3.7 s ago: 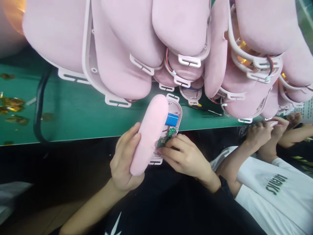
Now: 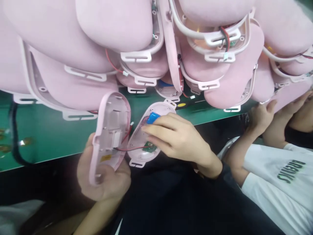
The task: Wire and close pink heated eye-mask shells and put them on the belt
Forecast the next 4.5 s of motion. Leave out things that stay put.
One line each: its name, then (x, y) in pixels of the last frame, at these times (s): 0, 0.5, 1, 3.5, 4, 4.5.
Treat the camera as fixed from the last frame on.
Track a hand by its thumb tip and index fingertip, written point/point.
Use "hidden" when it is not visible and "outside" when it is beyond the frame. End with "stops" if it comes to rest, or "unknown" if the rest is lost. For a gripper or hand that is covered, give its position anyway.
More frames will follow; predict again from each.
pink padded eye-mask cover: (111, 138) (117, 137) (123, 137) hidden hidden (155, 130)
pink eye-mask base with battery and circuit board: (149, 134) (148, 136) (149, 135) (150, 133) (160, 130) (174, 129)
right hand: (147, 136)/(143, 131) (133, 131)/(126, 131) (143, 142)/(141, 145) (142, 152)/(145, 142) (152, 140)/(155, 143) (171, 149)/(174, 137)

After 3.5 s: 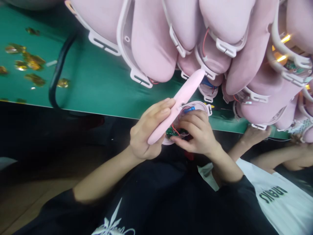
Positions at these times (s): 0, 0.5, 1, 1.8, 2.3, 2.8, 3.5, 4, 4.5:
pink padded eye-mask cover: hidden hidden (184, 121) (182, 139) (167, 161) (189, 138) (169, 141) (178, 189) (169, 154)
pink eye-mask base with battery and circuit board: (185, 122) (190, 123) (205, 126) (188, 151) (162, 164) (163, 152) (163, 153) (173, 180) (167, 151)
right hand: (171, 137)/(177, 129) (180, 129)/(182, 133) (198, 143)/(204, 133) (187, 142)/(190, 127) (178, 189)/(176, 147) (198, 160)/(192, 134) (177, 176)/(172, 136) (187, 193)/(158, 172) (216, 171)/(210, 140)

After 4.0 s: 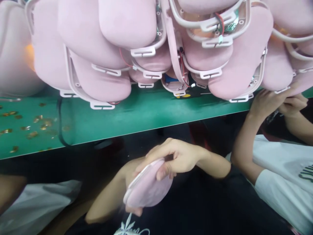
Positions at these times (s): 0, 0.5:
pink padded eye-mask cover: (151, 185) (130, 157)
pink eye-mask base with battery and circuit board: (144, 179) (126, 155)
right hand: (151, 187)/(134, 175) (160, 162)/(149, 135)

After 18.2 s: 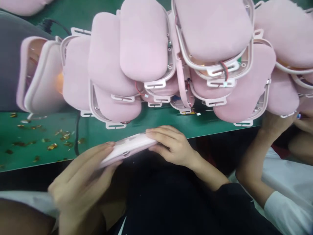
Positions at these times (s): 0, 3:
pink padded eye-mask cover: (128, 146) outside
pink eye-mask base with battery and circuit board: (128, 153) outside
left hand: (118, 161)/(108, 151) (127, 173)/(136, 154)
right hand: (148, 150)/(143, 139) (135, 157)/(140, 119)

